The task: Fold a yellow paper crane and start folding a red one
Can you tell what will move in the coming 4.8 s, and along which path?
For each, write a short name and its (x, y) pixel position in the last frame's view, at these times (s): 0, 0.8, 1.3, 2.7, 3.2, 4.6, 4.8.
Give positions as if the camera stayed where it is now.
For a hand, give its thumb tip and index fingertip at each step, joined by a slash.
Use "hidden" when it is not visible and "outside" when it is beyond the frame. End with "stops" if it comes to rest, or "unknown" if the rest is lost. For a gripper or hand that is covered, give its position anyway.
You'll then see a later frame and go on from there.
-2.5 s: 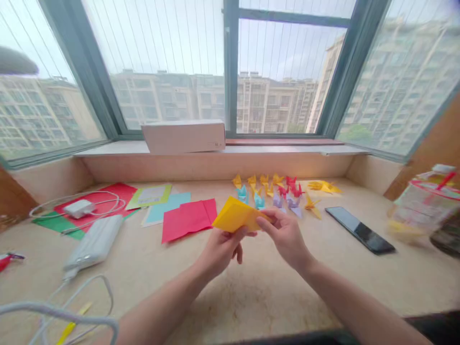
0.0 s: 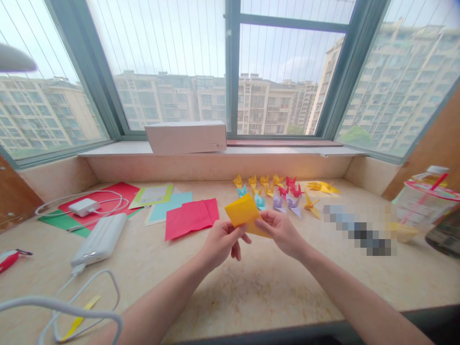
yellow folded origami paper: (245, 213) (250, 212) (255, 237) (250, 216) (254, 213) (255, 215) (251, 209)
left hand: (250, 225)/(250, 236) (249, 224)/(255, 230) (248, 222)/(255, 224) (253, 227)/(250, 220) (253, 227)/(255, 219) (254, 227)/(258, 237) (246, 221)/(252, 231)
right hand: (257, 222)/(252, 221) (261, 216)/(256, 218) (261, 221)/(260, 223) (262, 216)/(263, 219) (267, 214)/(266, 217) (263, 213)/(261, 215) (264, 212)/(256, 218)

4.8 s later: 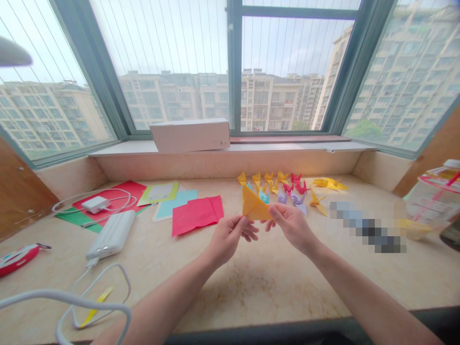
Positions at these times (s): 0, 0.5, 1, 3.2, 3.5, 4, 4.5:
yellow folded origami paper: (254, 205) (251, 203) (255, 205) (265, 223) (253, 217) (252, 219) (254, 225)
left hand: (250, 217)/(256, 227) (248, 214)/(254, 225) (253, 218)/(258, 229) (250, 226)/(254, 226) (245, 217)/(242, 214) (247, 216)/(246, 219) (252, 221)/(252, 219)
right hand: (268, 208)/(260, 214) (262, 220)/(260, 234) (267, 208)/(265, 234) (264, 226)/(263, 223) (259, 218)/(255, 224) (259, 218)/(251, 212) (255, 224)/(250, 214)

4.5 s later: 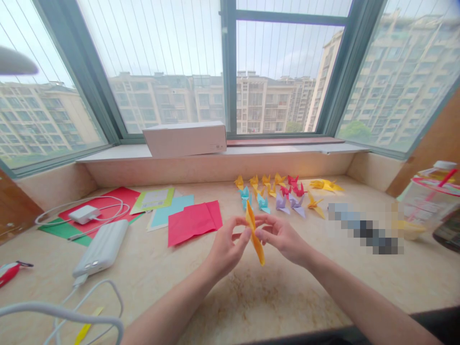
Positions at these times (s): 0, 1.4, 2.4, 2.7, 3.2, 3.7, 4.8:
yellow folded origami paper: (254, 233) (250, 232) (253, 233) (254, 236) (259, 237) (263, 238) (247, 228)
left hand: (252, 230)/(252, 227) (252, 238)/(250, 216) (253, 237)/(251, 218) (254, 240)/(254, 215) (254, 239)/(251, 212) (259, 238)/(258, 215) (238, 216)/(238, 215)
right hand: (256, 232)/(250, 222) (257, 230)/(251, 222) (259, 232)/(257, 223) (262, 234)/(255, 224) (263, 231)/(258, 224) (267, 232)/(260, 229) (259, 230)/(258, 217)

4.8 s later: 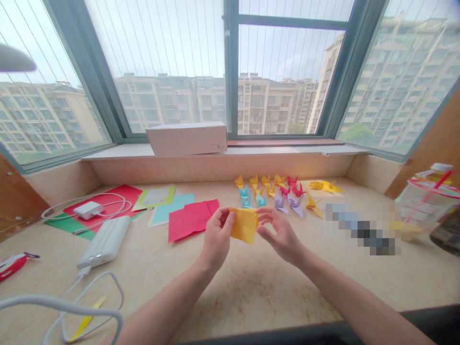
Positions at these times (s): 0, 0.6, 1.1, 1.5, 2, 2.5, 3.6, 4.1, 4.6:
yellow folded origami paper: (244, 225) (252, 224) (254, 229) (254, 234) (254, 233) (254, 234) (254, 236) (254, 236) (254, 240)
left hand: (236, 213)/(237, 213) (249, 224)/(248, 226) (251, 226)/(253, 234) (248, 231)/(243, 244) (247, 235)/(240, 248) (246, 235)/(240, 248) (246, 236)/(238, 248) stops
right hand: (256, 227)/(256, 215) (258, 221)/(256, 205) (259, 222)/(254, 216) (258, 225)/(255, 228) (259, 227)/(255, 229) (258, 228)/(254, 230) (258, 230)/(257, 233) (258, 230)/(257, 233) (258, 231)/(258, 237)

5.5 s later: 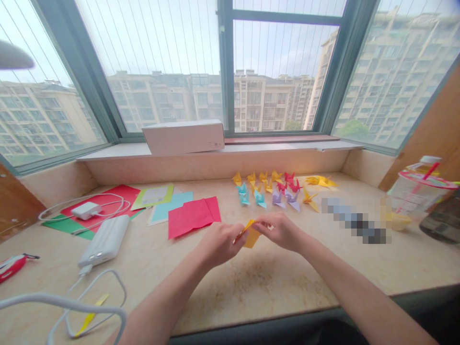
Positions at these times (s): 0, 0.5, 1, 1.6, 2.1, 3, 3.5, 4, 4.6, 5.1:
yellow folded origami paper: (252, 234) (249, 227) (247, 214) (248, 216) (248, 216) (248, 216) (248, 215) (242, 211) (239, 221) (247, 209)
left hand: (245, 233)/(238, 242) (243, 222)/(239, 235) (240, 211)/(240, 217) (239, 213)/(238, 209) (239, 214)/(239, 210) (240, 214)/(238, 212) (241, 214)/(240, 207) (230, 205)/(228, 200) (231, 207)/(231, 209) (235, 209)/(235, 199)
right hand: (254, 226)/(254, 231) (255, 221)/(252, 222) (257, 210)/(255, 212) (257, 213)/(255, 216) (257, 212)/(255, 217) (257, 213)/(254, 217) (257, 211)/(254, 210) (259, 213)/(255, 208) (255, 223)/(249, 208) (254, 223)/(247, 221)

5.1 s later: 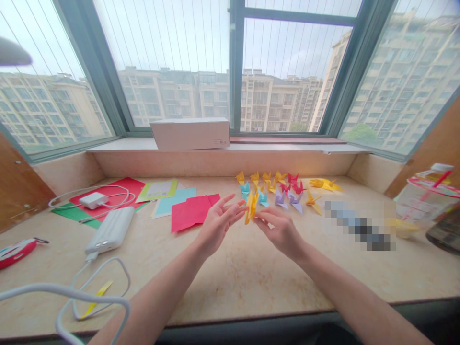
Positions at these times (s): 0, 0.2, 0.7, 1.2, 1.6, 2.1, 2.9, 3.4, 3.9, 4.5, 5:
left hand: (239, 206)/(239, 197) (248, 213)/(252, 206) (239, 207)/(239, 207) (243, 213)/(239, 192) (246, 218)/(251, 206) (252, 223)/(256, 210) (252, 216)/(255, 213) (252, 217)/(252, 217) (252, 216)/(244, 209) (252, 216)/(254, 217) (255, 218)/(255, 223)
right hand: (257, 221)/(250, 219) (253, 227)/(246, 226) (253, 231)/(244, 222) (260, 223)/(252, 218) (259, 228)/(252, 223) (262, 220)/(256, 220) (268, 206)/(267, 211) (267, 208)/(265, 208) (267, 208)/(266, 209) (266, 207)/(268, 202) (262, 209)/(266, 204)

